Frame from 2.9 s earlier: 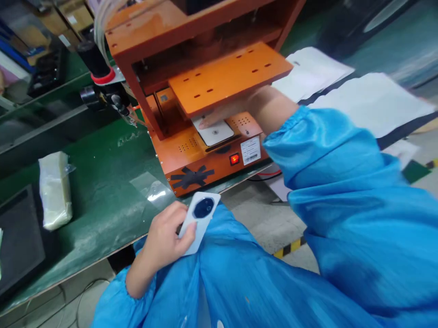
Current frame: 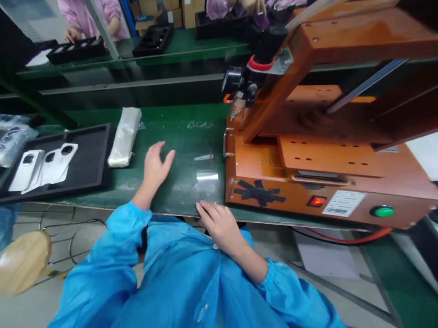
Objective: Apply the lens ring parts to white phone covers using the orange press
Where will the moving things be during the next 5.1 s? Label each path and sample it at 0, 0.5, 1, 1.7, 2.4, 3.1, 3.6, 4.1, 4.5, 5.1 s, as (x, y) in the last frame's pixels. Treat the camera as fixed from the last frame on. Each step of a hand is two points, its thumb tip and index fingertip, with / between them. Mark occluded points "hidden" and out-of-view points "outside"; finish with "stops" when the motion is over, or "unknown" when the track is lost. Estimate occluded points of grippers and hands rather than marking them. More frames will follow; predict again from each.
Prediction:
white phone cover with black lens ring: (62, 161) (62, 161) (62, 161) (62, 161) (62, 161) (63, 164) (41, 157) (176, 196) (179, 197) (179, 196)
clear plastic backing sheet: (206, 170) (206, 170) (178, 176) (183, 211) hidden hidden hidden hidden hidden hidden
small clear lens film: hidden hidden hidden hidden hidden hidden (186, 199) (181, 189) (178, 183) (177, 184)
left hand: (175, 152)/(169, 148) (187, 208)/(204, 217) (176, 178)/(179, 179) (181, 207)/(185, 206) (126, 212)/(120, 210) (77, 162)/(61, 164) (34, 150)/(31, 158) (176, 203)/(176, 190) (182, 221)/(178, 201) (185, 221)/(179, 200)
right hand: (202, 217)/(194, 204) (206, 242)/(199, 245) (192, 261)/(190, 253) (187, 206)/(182, 206) (190, 218)/(191, 218) (188, 229)/(183, 227) (190, 192)/(198, 201) (189, 181)/(194, 186) (184, 181)/(183, 184) unknown

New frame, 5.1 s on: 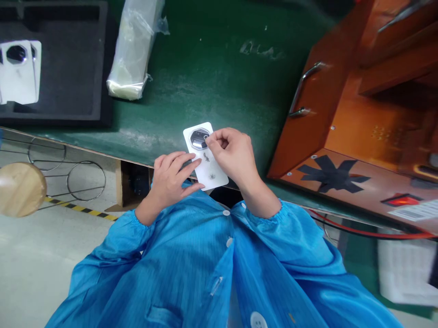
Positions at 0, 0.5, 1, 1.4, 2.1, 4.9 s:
white phone cover with black lens ring: (205, 157) (206, 157) (206, 156) (206, 156) (264, 211) hidden
left hand: (206, 186)/(201, 161) (206, 186)/(199, 162) (205, 186)/(200, 161) (204, 186)/(200, 161) (256, 161)/(268, 147) (273, 206)/(246, 214)

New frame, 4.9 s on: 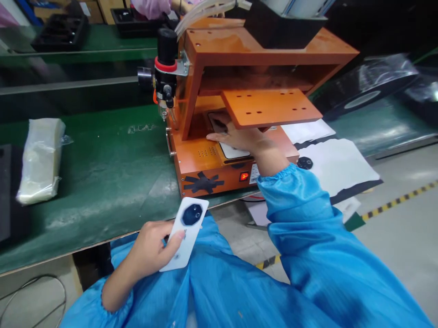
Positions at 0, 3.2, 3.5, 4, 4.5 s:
left hand: (183, 229)/(176, 246) (46, 215)/(54, 198) outside outside outside

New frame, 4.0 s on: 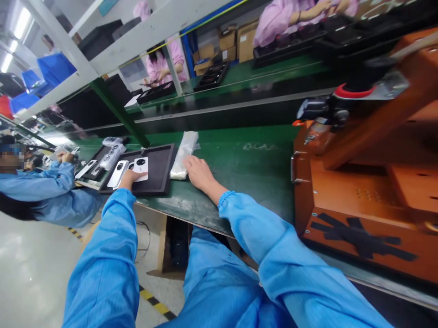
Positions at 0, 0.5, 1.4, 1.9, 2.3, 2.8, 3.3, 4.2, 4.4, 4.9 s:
white phone cover with black lens ring: (140, 169) (134, 166) (219, 193) (219, 193) (219, 193) (219, 193) (221, 195) (224, 199) stops
clear plastic backing sheet: hidden (197, 167) (272, 204) (277, 206) (272, 204) (270, 203) (261, 200) hidden hidden hidden
small clear lens film: hidden hidden hidden hidden hidden hidden (260, 201) (220, 185) stops
left hand: (141, 171)/(136, 170) (135, 161)/(131, 160) (259, 227)/(261, 216) (258, 224)/(256, 223) (263, 227)/(261, 225) (281, 268)/(275, 206) (231, 211)/(231, 216) (230, 222)/(224, 205) stops
right hand: (189, 169)/(183, 165) (204, 177)/(203, 179) (300, 254)/(289, 232) (267, 227)/(264, 223) (273, 233)/(266, 227) (320, 255)/(313, 254) (261, 206)/(257, 205) (223, 184)/(226, 189) stops

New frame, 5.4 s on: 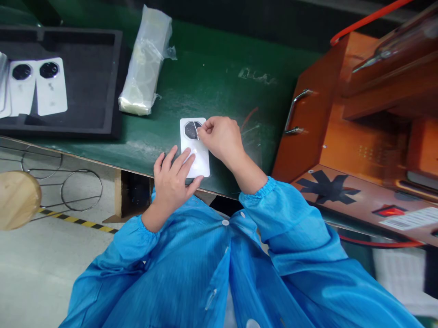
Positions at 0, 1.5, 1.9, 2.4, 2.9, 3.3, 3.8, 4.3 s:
white phone cover with black lens ring: (194, 148) (195, 147) (196, 147) (196, 147) (196, 147) (195, 148) (193, 147) (280, 227)
left hand: (201, 176)/(197, 157) (203, 174)/(197, 157) (204, 175)/(197, 157) (204, 175)/(197, 157) (204, 174)/(197, 157) (203, 175)/(197, 157) (196, 173)/(191, 153) (320, 168)/(321, 162)
right hand: (200, 131)/(202, 135) (198, 119)/(203, 132) (194, 120)/(202, 134) (195, 122)/(202, 134) (199, 126)/(202, 135) (198, 127)/(202, 135) (202, 146)/(200, 140) (333, 275)/(306, 248)

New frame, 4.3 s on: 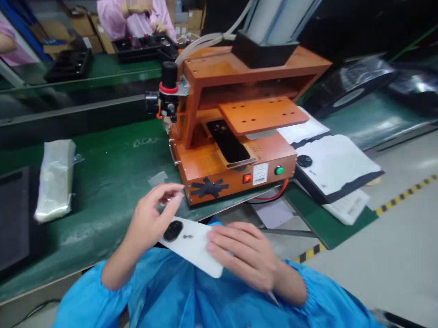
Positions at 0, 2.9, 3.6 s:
white phone cover with black lens ring: (192, 244) hidden (227, 146)
left hand: (177, 197)/(181, 190) (146, 216)/(142, 212) (201, 223)/(197, 231)

